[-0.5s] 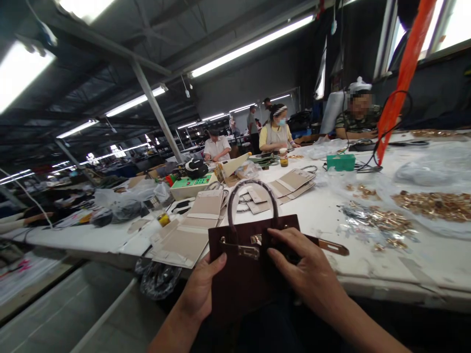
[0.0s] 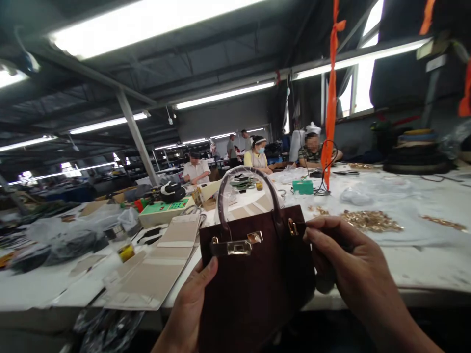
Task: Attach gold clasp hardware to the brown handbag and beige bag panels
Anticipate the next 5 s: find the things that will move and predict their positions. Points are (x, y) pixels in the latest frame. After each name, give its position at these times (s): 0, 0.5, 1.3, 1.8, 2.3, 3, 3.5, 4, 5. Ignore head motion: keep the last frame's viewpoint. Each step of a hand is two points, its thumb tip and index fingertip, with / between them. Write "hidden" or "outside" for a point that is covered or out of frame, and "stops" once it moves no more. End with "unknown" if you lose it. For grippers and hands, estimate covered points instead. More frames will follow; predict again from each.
brown handbag panel with beige lining and gold clasp: (258, 284) (236, 321) (256, 345) (268, 347) (270, 293) (340, 312) (313, 300) (315, 294) (314, 296)
left hand: (218, 262)/(224, 240) (190, 290)/(190, 251) (210, 287)/(214, 251) (223, 286)/(227, 250) unknown
right hand: (307, 231)/(304, 231) (267, 308)/(252, 289) (292, 309)/(275, 279) (320, 306)/(300, 280) outside/(304, 275) (293, 254)/(283, 250) (274, 268)/(270, 267) unknown

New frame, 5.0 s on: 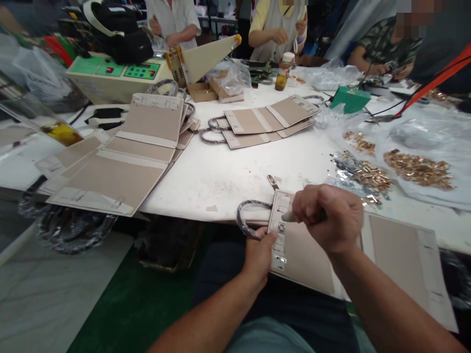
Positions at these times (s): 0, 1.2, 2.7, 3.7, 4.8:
brown handbag panel with beige lining and gold clasp: (357, 260) (354, 254) (343, 252) (340, 259) (347, 261)
small metal hand tool: (290, 217) hidden hidden (329, 241) (321, 245)
small silver backing plate: hidden hidden (338, 181) (286, 209) (282, 204)
left hand: (281, 233)/(281, 235) (279, 218)/(284, 201) (277, 219)/(282, 199) (281, 224)/(281, 200) (279, 207)/(278, 194)
right hand: (304, 196)/(305, 227) (293, 206)/(291, 208) (340, 184)/(334, 178) (292, 205)/(296, 212) (290, 203)/(290, 205)

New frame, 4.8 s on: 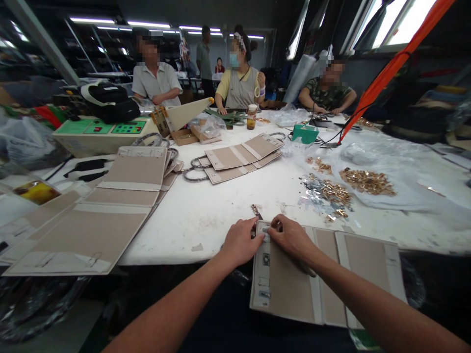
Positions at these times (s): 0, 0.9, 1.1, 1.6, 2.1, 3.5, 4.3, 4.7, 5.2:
brown handbag panel with beige lining and gold clasp: (330, 279) (333, 286) (332, 283) (332, 287) (334, 279) (271, 213) (238, 149) stops
beige bag panel with wrapped handles: (110, 206) (110, 206) (110, 206) (110, 206) (110, 206) (110, 206) (95, 211) (106, 204) (202, 247)
small metal hand tool: (305, 268) (289, 227) (290, 219) (268, 222) (268, 224) (319, 177) (261, 192) (280, 232) hidden
small silver backing plate: (266, 230) (269, 228) (268, 227) (265, 232) (265, 229) (279, 117) hidden hidden hidden
left hand: (262, 235)/(261, 221) (265, 226)/(259, 227) (264, 226)/(259, 226) (264, 226)/(258, 226) (261, 226)/(258, 230) (158, 196)/(157, 195) (153, 173)/(147, 168) (164, 191)/(167, 176) (245, 279)/(254, 249)
right hand: (272, 229)/(273, 231) (294, 203)/(296, 219) (301, 194)/(303, 213) (272, 200)/(280, 218) (256, 202)/(268, 220) (293, 136)/(302, 141) (249, 190)/(252, 197) (261, 201)/(256, 201) (290, 255)/(276, 244)

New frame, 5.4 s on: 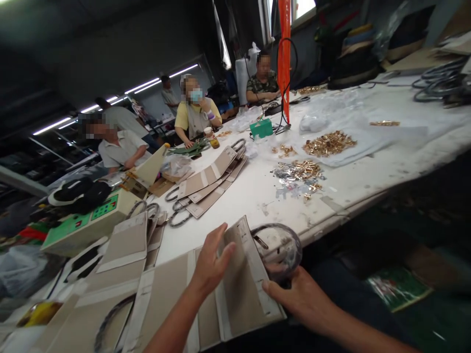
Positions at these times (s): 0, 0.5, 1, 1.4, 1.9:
beige bag panel with wrapped handles: (202, 299) (210, 290) (218, 310) (218, 317) (219, 316)
left hand: (232, 246)/(229, 228) (252, 224)/(257, 225) (269, 230)/(268, 216) (255, 242)/(255, 231) (263, 266)/(259, 244)
right hand: (263, 283)/(253, 275) (279, 284)/(264, 276) (288, 290)/(289, 316) (289, 289)/(295, 320) (281, 262)/(276, 253)

